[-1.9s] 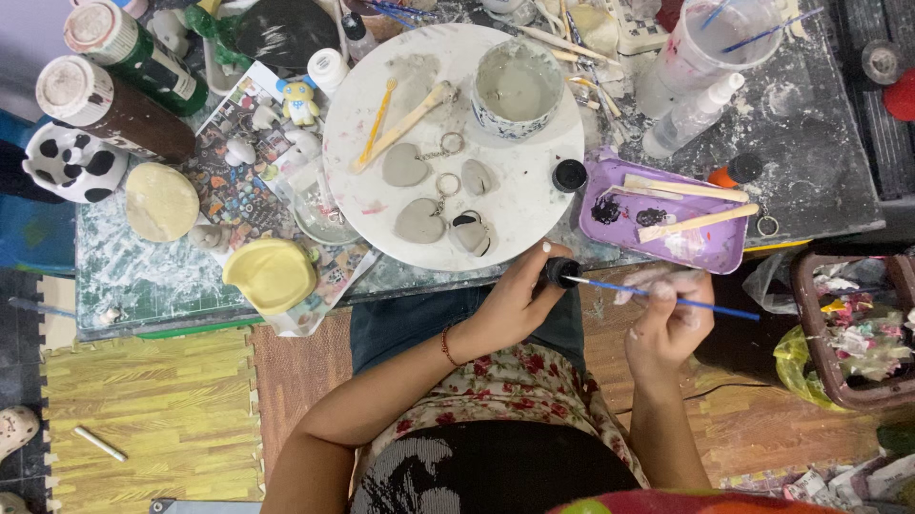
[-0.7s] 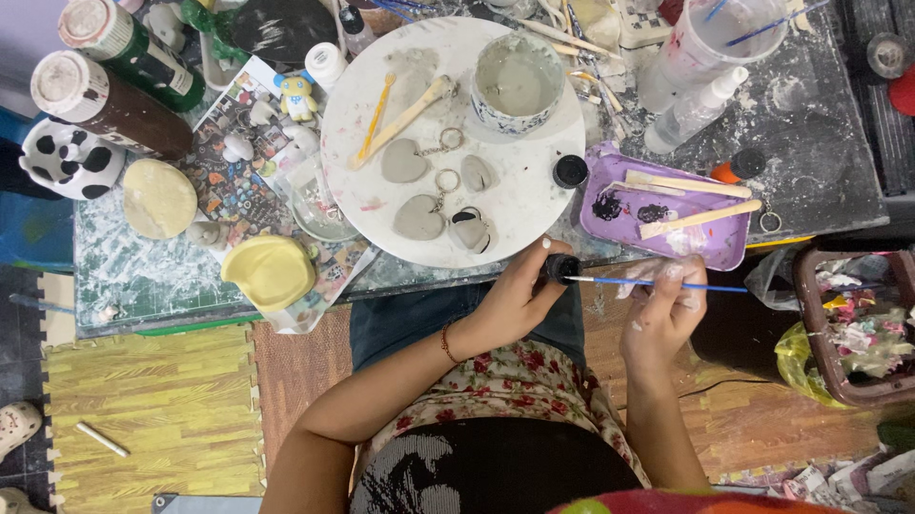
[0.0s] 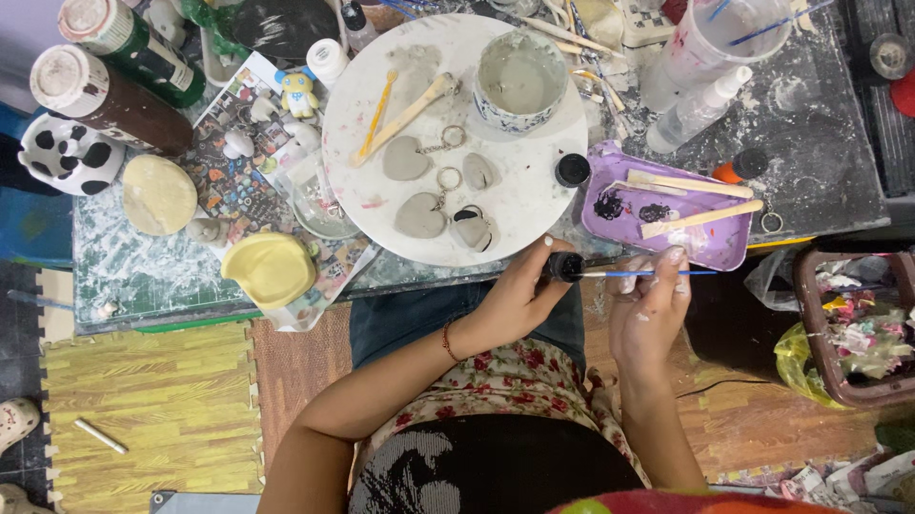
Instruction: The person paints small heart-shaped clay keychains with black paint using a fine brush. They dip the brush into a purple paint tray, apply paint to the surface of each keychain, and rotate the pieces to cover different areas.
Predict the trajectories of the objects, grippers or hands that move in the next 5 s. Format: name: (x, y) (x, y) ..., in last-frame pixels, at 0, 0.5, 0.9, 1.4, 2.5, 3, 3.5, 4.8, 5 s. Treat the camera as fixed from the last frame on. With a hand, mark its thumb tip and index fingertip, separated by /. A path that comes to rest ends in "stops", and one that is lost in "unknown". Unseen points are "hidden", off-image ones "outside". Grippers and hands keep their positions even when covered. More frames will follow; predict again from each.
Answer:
blue fine paintbrush: (643, 273) (690, 299) (665, 295) (657, 285) (669, 263) (671, 260) (667, 257) (687, 274) (706, 286)
right hand: (682, 250)/(655, 267) (700, 291)/(692, 293) (675, 278)/(671, 284) (684, 269)/(663, 269) (656, 241)/(663, 242) (656, 240)/(665, 241) (649, 241)/(659, 244) (671, 243)/(672, 249) (675, 262)/(665, 239)

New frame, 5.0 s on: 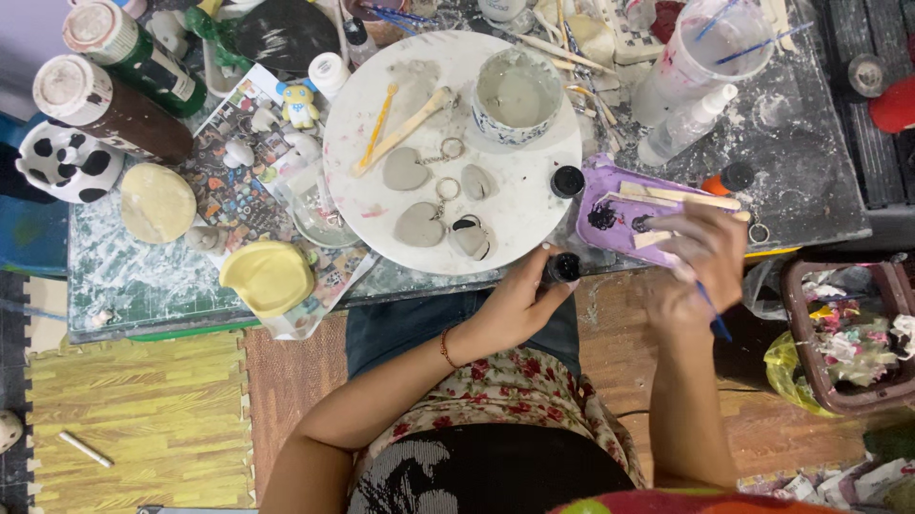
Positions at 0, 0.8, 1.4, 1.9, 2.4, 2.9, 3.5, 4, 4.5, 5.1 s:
blue fine paintbrush: (702, 293) (627, 293) (614, 296) (652, 282) (706, 273) (861, 239) (800, 262) (763, 276) (824, 337) (862, 365)
small black paint bottle: (560, 268) (559, 274) (566, 289) (598, 276) (707, 260) (848, 239) (782, 180) stops
black bottle cap: (568, 181) (591, 274) (587, 287) (623, 270) hidden hidden (797, 174) stops
purple paint tray: (655, 217) (655, 217) (655, 217) (655, 217) (655, 217) (655, 217) (672, 222) (664, 220) (688, 264) (654, 233)
wooden sculpting tool and thin pick: (676, 196) (676, 196) (676, 196) (676, 196) (676, 196) (676, 196) (676, 196) (676, 196) (711, 228) (648, 179)
left hand: (571, 287)/(564, 252) (564, 293)/(568, 259) (579, 304)/(583, 303) (604, 303)/(609, 283) (659, 302)/(667, 259) (684, 302)/(682, 245) (632, 263)/(641, 155) (635, 260)/(619, 149) (601, 267)/(568, 198) (542, 270)/(556, 219)
right hand: (672, 269)/(661, 247) (603, 307)/(589, 252) (601, 318)/(577, 271) (617, 291)/(643, 251) (692, 277)/(711, 268) (819, 232)/(849, 227) (811, 219)/(842, 203) (733, 260)/(746, 255) (801, 308)/(799, 304) (911, 417)/(871, 364)

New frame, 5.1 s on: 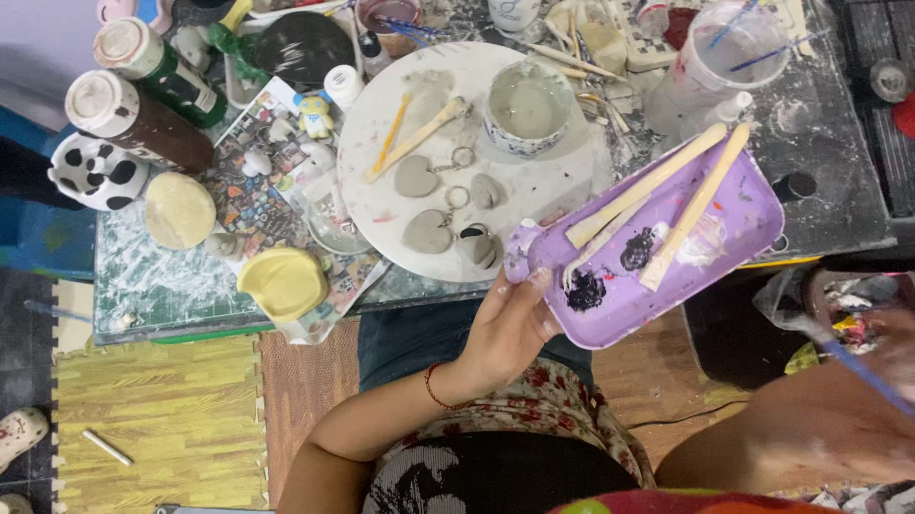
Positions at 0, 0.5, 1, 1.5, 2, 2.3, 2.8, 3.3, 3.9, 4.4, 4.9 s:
blue fine paintbrush: (862, 371) (705, 388) (810, 407) (611, 240) (592, 246) (611, 240) outside (902, 189) (786, 362) (677, 367) (645, 364)
purple paint tray: (655, 240) (641, 240) (622, 232) (606, 252) (607, 261) (606, 263) (625, 202) (709, 183) (643, 230) (612, 214) (605, 210)
wooden sculpting tool and thin pick: (646, 186) (631, 188) (612, 184) (573, 218) (576, 220) (578, 214) outside (817, 211) (804, 198) stops
left hand: (540, 276)/(554, 226) (533, 282)/(546, 225) (516, 269)/(531, 219) (520, 261)/(535, 217) (528, 257)/(546, 217) (530, 255)/(549, 215) (529, 249)/(547, 208) (612, 218)/(628, 177) (535, 268)/(542, 216) (510, 268)/(513, 211) (505, 266)/(504, 210)
right hand: (911, 424)/(872, 370) (696, 379)/(663, 348) (685, 301)/(704, 274) (607, 240)/(607, 198) (618, 255)/(592, 198) (606, 251)/(590, 187) (914, 115)/outside (851, 135)/(869, 141) (806, 366)/(764, 329) (641, 338)/(632, 329) (610, 345)/(618, 332)

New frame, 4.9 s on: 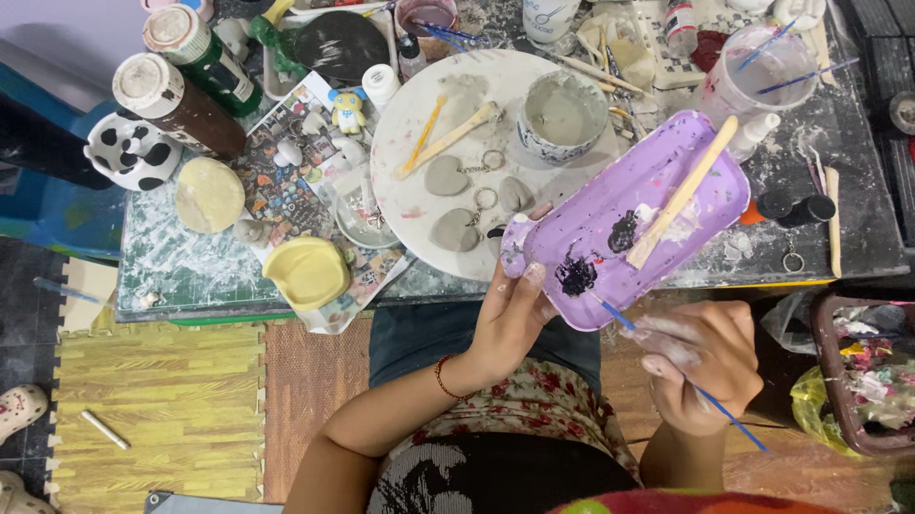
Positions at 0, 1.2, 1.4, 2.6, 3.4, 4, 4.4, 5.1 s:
blue fine paintbrush: (678, 371) (667, 371) (668, 373) (669, 368) (663, 369) (647, 368) stops
purple paint tray: (635, 221) (622, 217) (619, 216) (618, 217) (621, 218) (616, 216) stops
left hand: (538, 269)/(539, 215) (528, 264)/(531, 208) (525, 264)/(531, 208) (522, 264)/(528, 209) (523, 267)/(529, 210) (522, 266)/(526, 209) stops
right hand: (645, 350)/(650, 339) (654, 349)/(641, 340) (656, 347)/(644, 341) (653, 350)/(641, 338) (642, 353)/(639, 340) (627, 349)/(629, 339) (638, 346)/(630, 338) (630, 360)/(623, 337)

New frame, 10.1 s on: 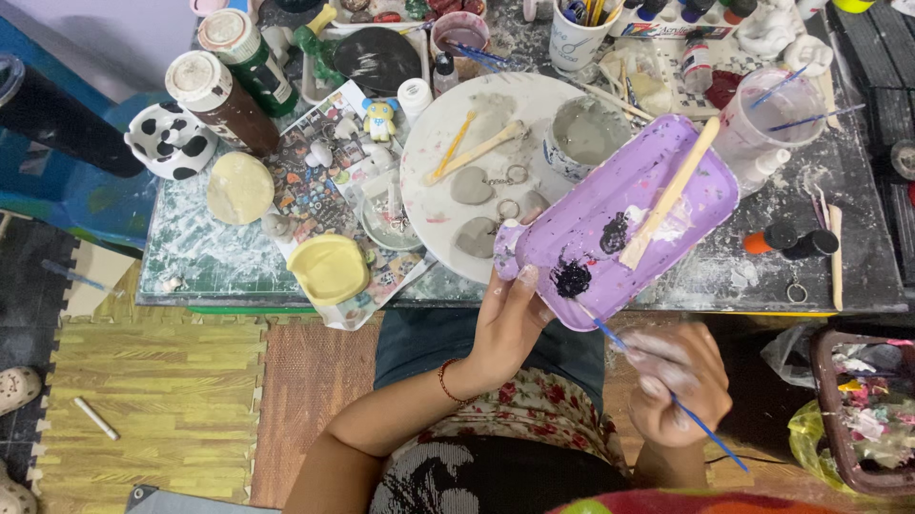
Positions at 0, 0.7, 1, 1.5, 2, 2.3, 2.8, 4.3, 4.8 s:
blue fine paintbrush: (663, 388) (650, 376) (663, 375) (656, 377) (664, 379) (659, 377) (658, 375) (642, 376) (644, 376)
purple paint tray: (626, 223) (625, 220) (619, 218) (615, 215) (614, 214) (612, 212) (612, 210) stops
left hand: (532, 271)/(536, 220) (532, 273)/(535, 221) (530, 272)/(530, 222) (525, 272)/(525, 220) (526, 272)/(524, 220) (524, 272)/(523, 221) (522, 273)/(524, 225) (522, 268)/(517, 215) (520, 269)/(515, 216)
right hand: (640, 364)/(636, 353) (630, 353)/(631, 349) (644, 350)/(638, 341) (645, 352)/(638, 346) (644, 352)/(639, 348) (644, 353)/(639, 346) (641, 351)/(638, 344) (619, 358)/(620, 348) (615, 348)/(623, 345)

